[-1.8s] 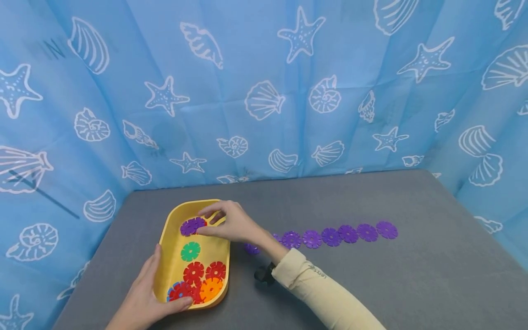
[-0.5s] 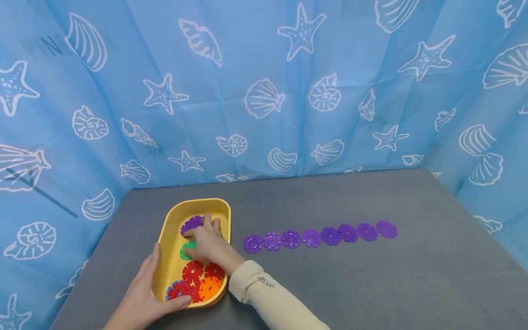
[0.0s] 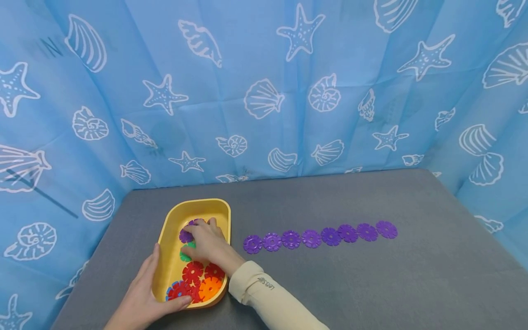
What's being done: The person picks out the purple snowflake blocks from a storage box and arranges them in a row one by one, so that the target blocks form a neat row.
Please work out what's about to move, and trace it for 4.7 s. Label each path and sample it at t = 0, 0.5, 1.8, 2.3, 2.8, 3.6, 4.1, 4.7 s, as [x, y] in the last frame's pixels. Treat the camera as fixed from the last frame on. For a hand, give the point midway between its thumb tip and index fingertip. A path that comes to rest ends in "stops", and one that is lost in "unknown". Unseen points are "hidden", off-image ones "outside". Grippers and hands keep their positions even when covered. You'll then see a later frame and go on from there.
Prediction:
purple snowflake block: [187, 235] [185, 242] [179, 258] [171, 245] [185, 247] [287, 238] [374, 222] [407, 227]
purple snowflake block: [195, 226] hidden hidden hidden hidden [199, 244] stops
right hand: [188, 241] [190, 246] [179, 260] [172, 248] [187, 249] [292, 238] [380, 221] [413, 227]

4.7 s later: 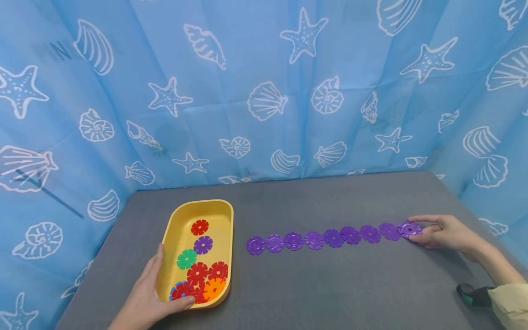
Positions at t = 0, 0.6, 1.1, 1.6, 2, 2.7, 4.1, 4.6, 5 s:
right hand: [416, 229] [416, 228] [387, 216] [320, 209] [278, 213] [201, 236] [205, 250] [202, 250] [198, 251]

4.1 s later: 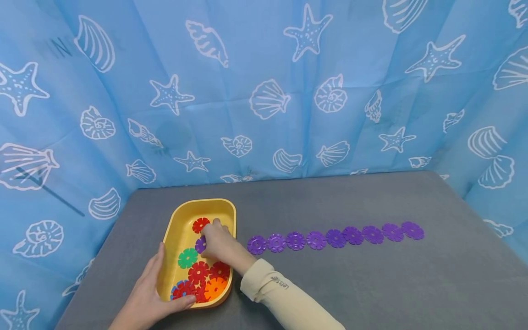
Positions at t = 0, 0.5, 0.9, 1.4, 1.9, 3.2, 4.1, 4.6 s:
purple snowflake block: [203, 245] [200, 246] [199, 248] [197, 250] [189, 240] [325, 231] [434, 230] [433, 228]
right hand: [206, 250] [203, 249] [199, 251] [196, 252] [189, 242] [328, 232] [437, 228] [437, 227]

